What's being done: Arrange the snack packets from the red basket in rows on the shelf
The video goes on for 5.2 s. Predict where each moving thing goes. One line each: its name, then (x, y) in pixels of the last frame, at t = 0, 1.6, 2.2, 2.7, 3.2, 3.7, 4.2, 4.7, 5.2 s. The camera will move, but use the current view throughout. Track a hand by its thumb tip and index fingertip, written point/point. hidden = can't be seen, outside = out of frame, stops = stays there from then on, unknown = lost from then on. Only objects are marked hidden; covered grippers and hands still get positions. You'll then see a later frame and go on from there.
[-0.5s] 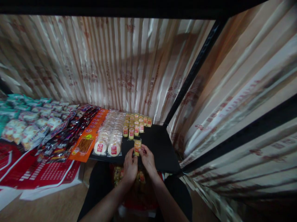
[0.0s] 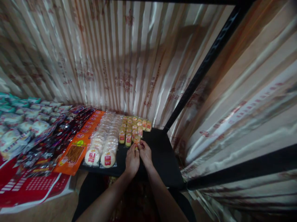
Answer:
small yellow snack packet with red label: hidden hidden hidden hidden (130, 198) (139, 171) (145, 149) (142, 137) (141, 136)
left hand: (137, 151)/(136, 145) (127, 186)/(133, 183) unknown
right hand: (139, 144)/(138, 141) (135, 181)/(130, 175) unknown

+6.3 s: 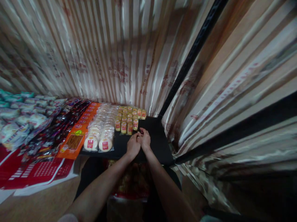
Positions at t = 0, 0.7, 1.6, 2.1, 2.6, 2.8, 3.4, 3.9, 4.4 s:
small yellow snack packet with red label: hidden hidden hidden (138, 171) (133, 154) (135, 148) (138, 130) (137, 129) (133, 128)
left hand: (138, 138)/(140, 134) (144, 182)/(144, 184) (139, 176)/(140, 173) (136, 170)/(132, 169) (130, 157)/(128, 156) (130, 154)/(129, 151) (134, 146)/(137, 135) (133, 145)/(135, 135) (135, 142)/(136, 132)
right hand: (140, 133)/(139, 129) (143, 178)/(141, 175) (142, 184)/(139, 171) (134, 169)/(134, 163) (135, 157)/(136, 153) (136, 149)/(136, 146) (140, 131)/(139, 127) (138, 131)/(141, 124) (140, 127)/(142, 124)

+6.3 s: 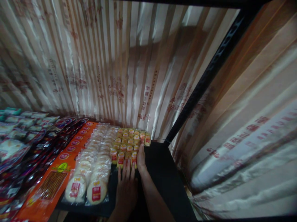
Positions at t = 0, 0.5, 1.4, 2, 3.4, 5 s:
left hand: (134, 178)/(135, 166) (134, 178)/(135, 166) (131, 179)/(133, 165) (129, 179)/(131, 167) (126, 185)/(129, 170) outside/(107, 221)
right hand: (142, 144)/(140, 140) (141, 144)/(139, 139) (139, 145)/(139, 140) (139, 146)/(138, 140) (138, 168)/(142, 159) outside/(109, 217)

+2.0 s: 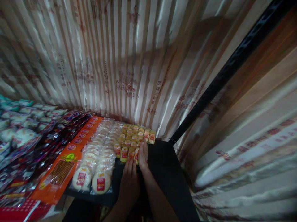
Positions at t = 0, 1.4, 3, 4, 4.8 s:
small yellow snack packet with red label: hidden hidden hidden outside (122, 168)
left hand: (133, 175)/(135, 163) (130, 179)/(133, 165) (108, 217)/(110, 211) outside (121, 192)/(120, 176)
right hand: (144, 143)/(143, 137) (142, 165)/(147, 156) (114, 215)/(112, 207) outside (124, 174)/(125, 167)

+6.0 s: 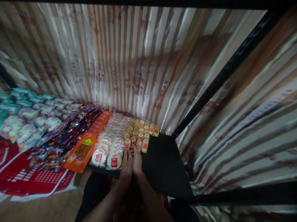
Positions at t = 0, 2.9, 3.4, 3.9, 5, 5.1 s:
left hand: (129, 156)/(127, 150) (119, 187)/(120, 187) (121, 188)/(122, 188) unknown
right hand: (131, 151)/(130, 144) (123, 182)/(123, 182) unknown

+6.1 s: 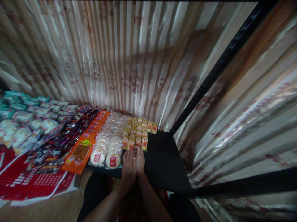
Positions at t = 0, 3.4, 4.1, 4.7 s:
small yellow snack packet with red label: hidden hidden (134, 200) (140, 181)
right hand: (135, 152)/(133, 149) (121, 197)/(120, 202) (136, 203)/(133, 189) (142, 185)/(144, 166)

